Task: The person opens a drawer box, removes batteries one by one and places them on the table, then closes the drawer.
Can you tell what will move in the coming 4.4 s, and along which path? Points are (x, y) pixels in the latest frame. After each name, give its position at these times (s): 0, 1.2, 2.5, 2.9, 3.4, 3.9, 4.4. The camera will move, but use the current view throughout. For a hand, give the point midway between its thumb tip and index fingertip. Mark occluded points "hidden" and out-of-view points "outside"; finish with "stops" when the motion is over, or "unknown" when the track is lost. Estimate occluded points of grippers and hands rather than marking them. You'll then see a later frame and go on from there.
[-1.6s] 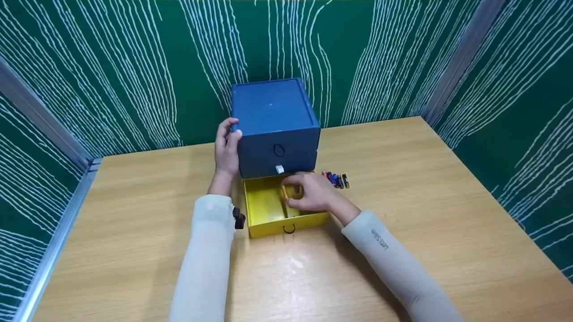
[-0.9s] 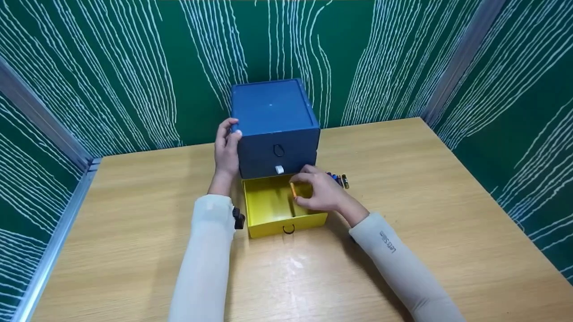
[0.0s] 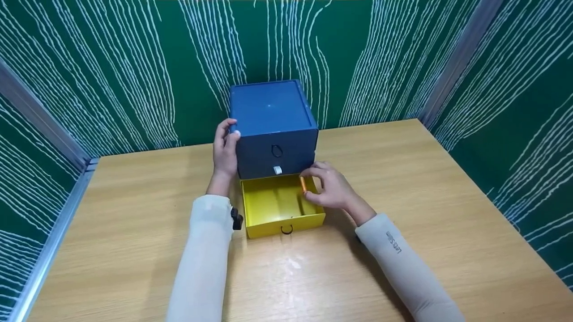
orange battery: (303, 184) (318, 177) stops
right hand: (314, 183) (327, 176) stops

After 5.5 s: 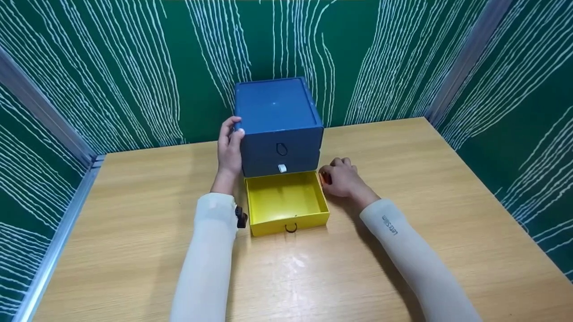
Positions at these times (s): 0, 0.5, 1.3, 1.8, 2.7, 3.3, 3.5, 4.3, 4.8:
right hand: (332, 177) (334, 170) (336, 171) (336, 175) (330, 193) (322, 202) (321, 206) (312, 220) (307, 228)

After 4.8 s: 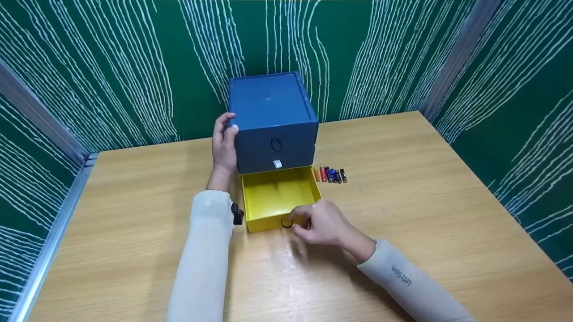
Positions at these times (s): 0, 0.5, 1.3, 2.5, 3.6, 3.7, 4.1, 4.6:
yellow drawer: (282, 201) (282, 201) (283, 202) (280, 195) (277, 184) (277, 183) (275, 180) hidden
right hand: (303, 223) (299, 227) (298, 228) (293, 216) (291, 195) (291, 194) (289, 186) unknown

